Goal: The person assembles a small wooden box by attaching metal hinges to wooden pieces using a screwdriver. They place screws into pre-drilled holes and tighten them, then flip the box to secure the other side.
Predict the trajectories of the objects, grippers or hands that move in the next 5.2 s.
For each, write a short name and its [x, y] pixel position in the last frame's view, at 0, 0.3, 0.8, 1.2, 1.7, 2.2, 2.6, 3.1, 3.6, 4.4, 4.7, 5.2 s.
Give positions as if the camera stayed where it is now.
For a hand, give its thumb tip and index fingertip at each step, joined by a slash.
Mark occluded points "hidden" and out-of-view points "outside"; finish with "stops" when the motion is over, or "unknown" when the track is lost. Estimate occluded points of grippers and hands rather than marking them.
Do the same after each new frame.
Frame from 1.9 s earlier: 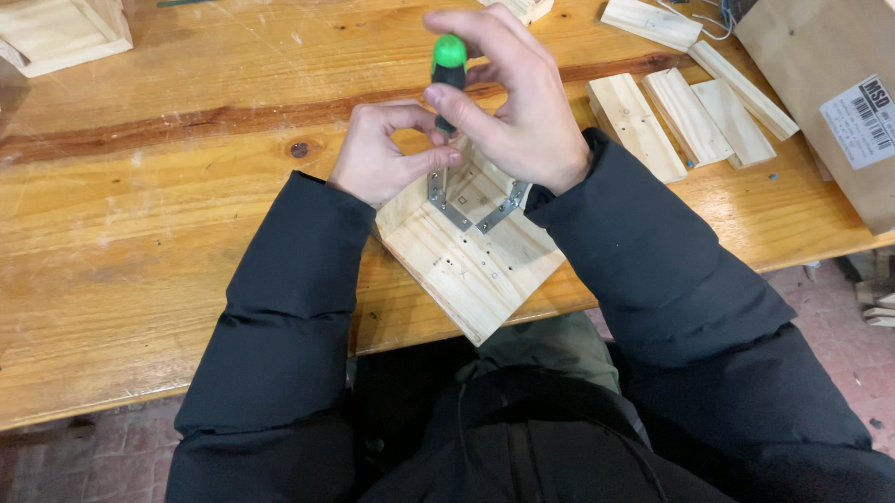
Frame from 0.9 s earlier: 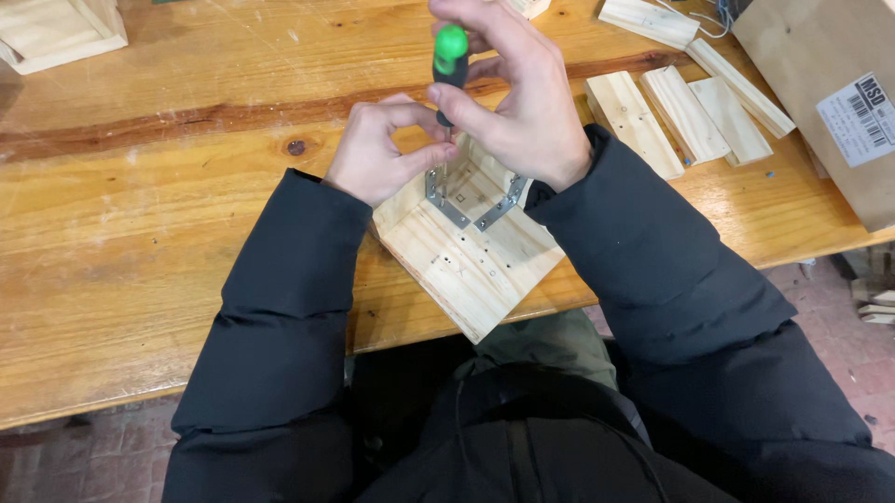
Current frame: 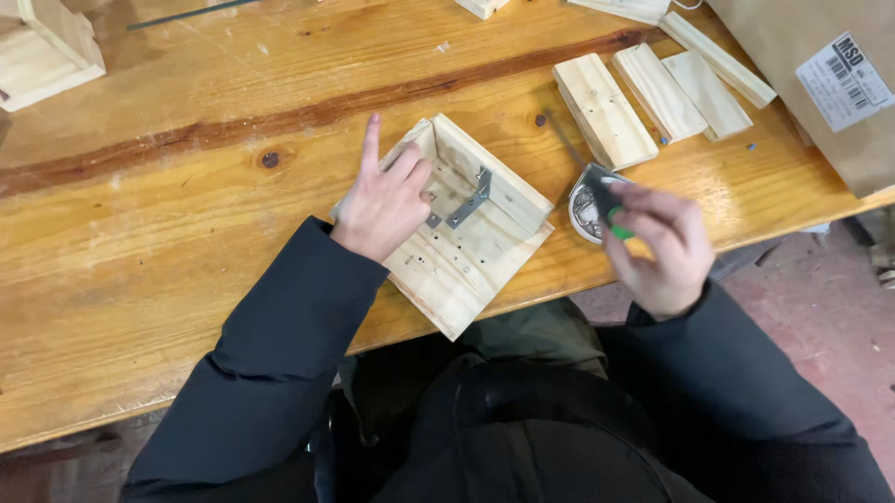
green and black screwdriver: [590, 177] [571, 211] [555, 203] [555, 203] [555, 203] [555, 203] [555, 203] [555, 203] [555, 203] [606, 180] [540, 240] [525, 239]
wooden box base with attached wall: [463, 238] [463, 238] [463, 238] [463, 238] [463, 238] [463, 238] [461, 231] [452, 208] [447, 181] stops
wooden side plank: [407, 154] [407, 154] [407, 154] [407, 154] [407, 154] [397, 176] [380, 166] [344, 160] [374, 197] [382, 197] [370, 193] [363, 195]
metal L-bracket: [432, 219] [432, 219] [432, 219] [432, 219] [432, 219] [432, 219] [400, 189] [381, 152] [406, 194] [421, 200] [408, 195] [406, 197]
small metal screw: hidden hidden [493, 262] [538, 282] [561, 256] hidden hidden hidden hidden hidden hidden hidden
small metal screw: hidden hidden hidden [408, 191] [408, 191] [395, 176] [385, 164] [373, 150] [400, 191] [409, 197] [398, 192] [396, 191]
small metal screw: hidden hidden hidden [402, 177] [402, 177] [380, 171] [362, 167] [342, 162] [375, 191] [397, 192] [387, 187] [385, 190]
left hand: [419, 191]/[417, 189] [418, 187]/[417, 189] [487, 262]/[485, 256] [526, 279]/[527, 276] [525, 273]/[534, 262] [397, 203]/[372, 132] [383, 184]/[365, 163] [348, 165]/[339, 152] [361, 189]/[378, 166] [389, 185]/[410, 162] [377, 180]/[393, 163] [376, 184]/[398, 165]
right hand: [598, 218]/[612, 215] [577, 254]/[584, 256] [569, 258]/[579, 249] [540, 290]/[539, 280] [572, 266]/[572, 258] [596, 218]/[599, 202] [469, 333]/[496, 271] [447, 310]/[467, 251] [505, 264]/[500, 218] [620, 202]/[620, 172] [552, 256]/[545, 231] [545, 246]/[536, 232]

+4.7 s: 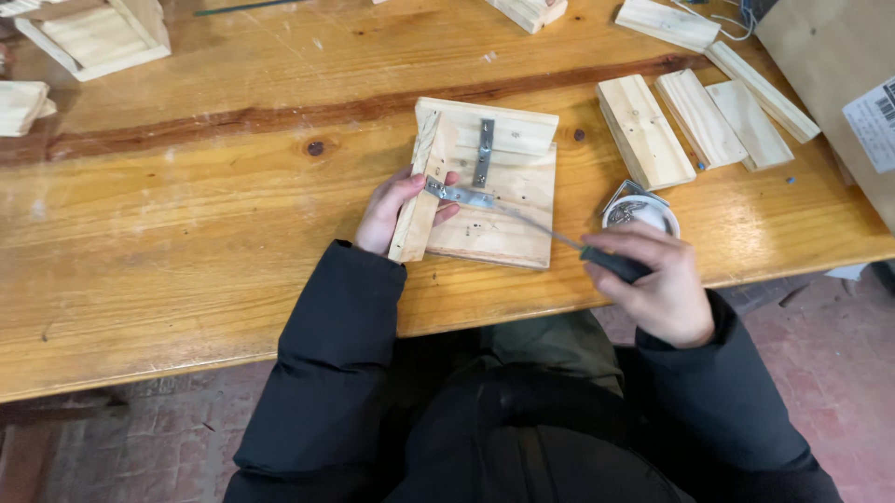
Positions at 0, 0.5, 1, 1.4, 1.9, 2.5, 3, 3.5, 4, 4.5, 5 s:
green and black screwdriver: [580, 249] [564, 247] [561, 257] [560, 247] stops
right hand: [587, 267]/[583, 242] [581, 257]/[573, 242] [579, 257]/[581, 296] [570, 259]/[570, 239] [576, 249]/[573, 242] [574, 253]/[576, 241] [575, 253]/[579, 240] [573, 254]/[575, 236] [574, 253]/[573, 227] [572, 254]/[576, 236] [571, 258]/[576, 237]

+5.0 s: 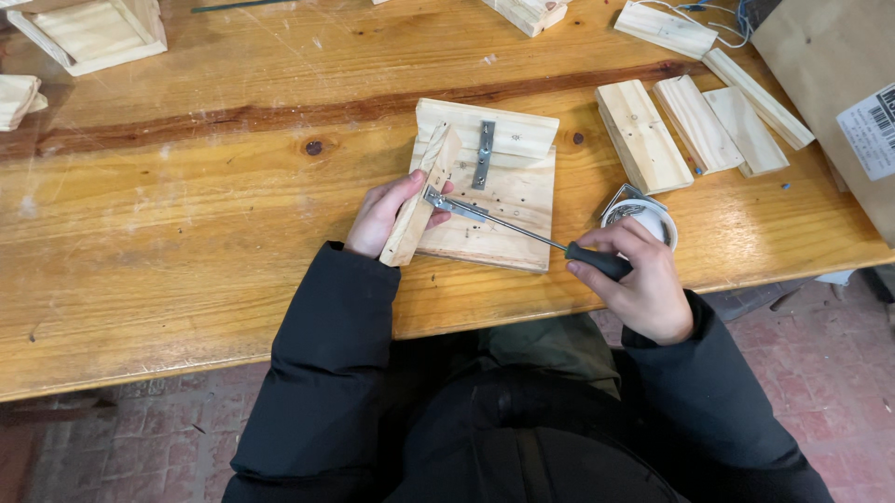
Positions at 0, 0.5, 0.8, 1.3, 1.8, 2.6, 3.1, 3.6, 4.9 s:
green and black screwdriver: [564, 249] [565, 249] [565, 251] [564, 251] [611, 216] [553, 192] stops
wooden side plank: [421, 194] [422, 195] [421, 194] [420, 193] [415, 188] [424, 195] [432, 202] [430, 203] [485, 211]
metal L-bracket: [449, 205] [450, 206] [449, 205] [448, 204] [446, 197] [456, 204] [448, 206] [459, 212] [514, 219]
small metal screw: [446, 203] [447, 203] [448, 202] [447, 201] [438, 194] [449, 201] [453, 207] [454, 208] [628, 228]
small metal screw: [429, 194] [430, 195] [429, 194] [427, 193] [424, 188] [434, 195] hidden hidden [493, 211]
left hand: [424, 169]/[439, 180] [426, 168]/[441, 180] [424, 167]/[437, 179] [422, 167]/[435, 181] [411, 163]/[432, 170] [426, 170]/[440, 180] [446, 180]/[456, 187] [447, 179]/[458, 190] [480, 190]/[502, 199]
right hand: [571, 262]/[576, 241] [575, 262]/[580, 241] [578, 253]/[574, 241] [574, 259]/[573, 243] [607, 229]/[613, 214] [512, 207]/[518, 198] [456, 204]/[458, 205] [455, 214]/[460, 201] [633, 235]/[633, 228]

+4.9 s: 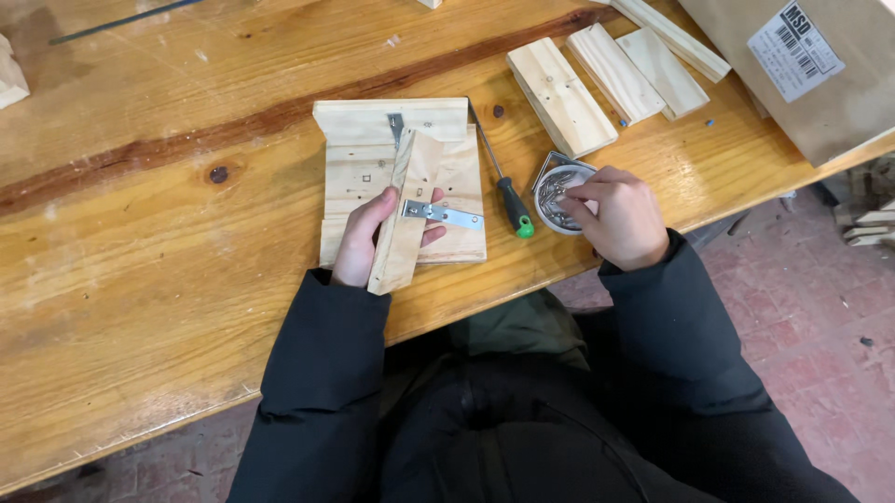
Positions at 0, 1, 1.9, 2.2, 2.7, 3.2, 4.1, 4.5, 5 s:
green and black screwdriver: [502, 177] [564, 156] [523, 222] [520, 223] [518, 221] [519, 221] [516, 227] stops
wooden side plank: [406, 210] [396, 207] [365, 199] stops
metal L-bracket: [438, 212] [429, 212] [398, 207] stops
small metal screw: [414, 208] [404, 206] [371, 198] stops
left hand: [394, 189]/[422, 193] [380, 182]/[414, 181] [349, 174]/[384, 176] [354, 178]/[385, 182] [355, 180]/[378, 188] [356, 180]/[379, 185] [352, 181]/[372, 182] stops
right hand: [569, 200]/[568, 194] [582, 180]/[585, 157] [538, 226]/[538, 210] [533, 227]/[532, 209] [531, 224]/[525, 215] [536, 227]/[532, 213] [542, 222]/[528, 218] [530, 234]/[525, 219] [528, 238]/[524, 222]

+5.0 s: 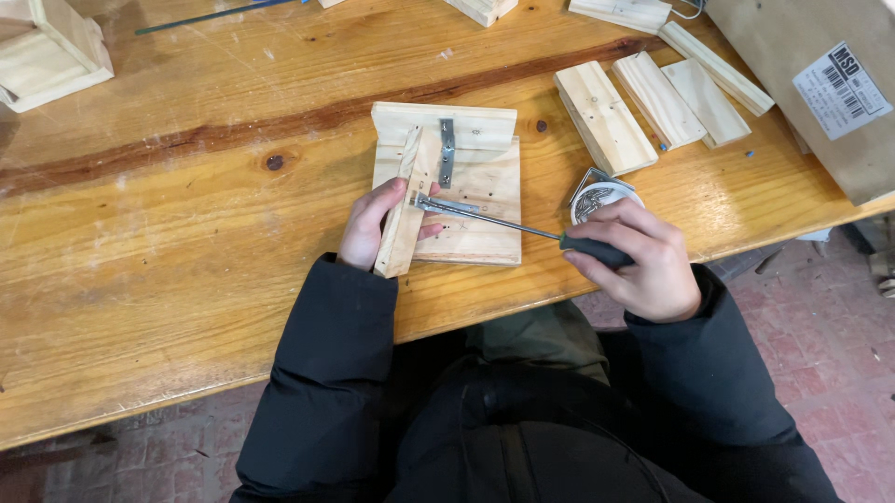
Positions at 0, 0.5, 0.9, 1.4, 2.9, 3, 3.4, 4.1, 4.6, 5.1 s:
green and black screwdriver: [558, 239] [560, 237] [561, 236] [560, 235] [551, 242] [552, 242] [552, 241] [540, 188] stops
metal L-bracket: [438, 207] [438, 207] [438, 208] [437, 209] [435, 203] [434, 203] [430, 199] [437, 204] [436, 211] [449, 225]
left hand: [403, 181]/[418, 188] [405, 183]/[423, 183] [407, 183]/[426, 183] [410, 182]/[421, 178] [400, 178]/[417, 180] [400, 179]/[417, 181] [390, 173]/[416, 175] [398, 176]/[421, 178] [417, 181]/[435, 183] [419, 189]/[427, 198]
right hand: [568, 248]/[566, 232] [568, 247]/[567, 226] [571, 245]/[569, 228] [568, 246]/[568, 228] [560, 252]/[556, 226] [559, 250]/[556, 227] [558, 248]/[555, 227] [537, 196]/[548, 188] [440, 218]/[435, 210] [431, 209]/[421, 213]

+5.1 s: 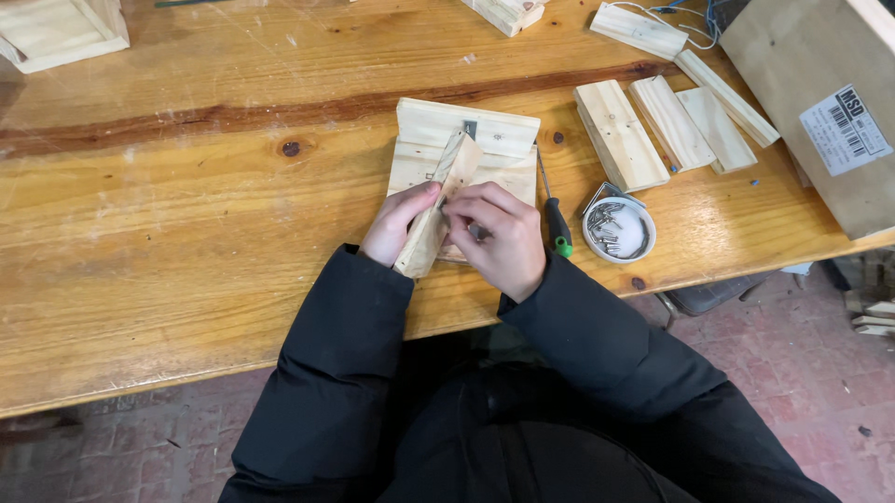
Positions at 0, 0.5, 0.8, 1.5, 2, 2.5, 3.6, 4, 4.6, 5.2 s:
wooden side plank: [436, 204] [438, 204] [436, 201] [438, 204] [438, 202] [419, 192] [518, 227] [642, 168] [631, 127] [641, 120]
metal L-bracket: [468, 225] [474, 230] [482, 224] [479, 225] [444, 253] stops
left hand: [441, 187]/[448, 196] [451, 182]/[458, 192] [450, 177]/[462, 176] [450, 188]/[458, 178] [455, 183]/[464, 182] [416, 169]/[434, 169] [508, 202]/[500, 191] [641, 238]/[592, 172] [659, 233]/[628, 178] [497, 287]/[456, 301]
right hand: [455, 207]/[446, 210] [459, 205]/[451, 210] [452, 203]/[458, 193] [455, 206]/[454, 199] [460, 215]/[452, 216] [452, 209]/[450, 209] [601, 260]/[592, 233] [680, 204]/[678, 191] [659, 152]/[668, 143] [523, 243]/[523, 233]

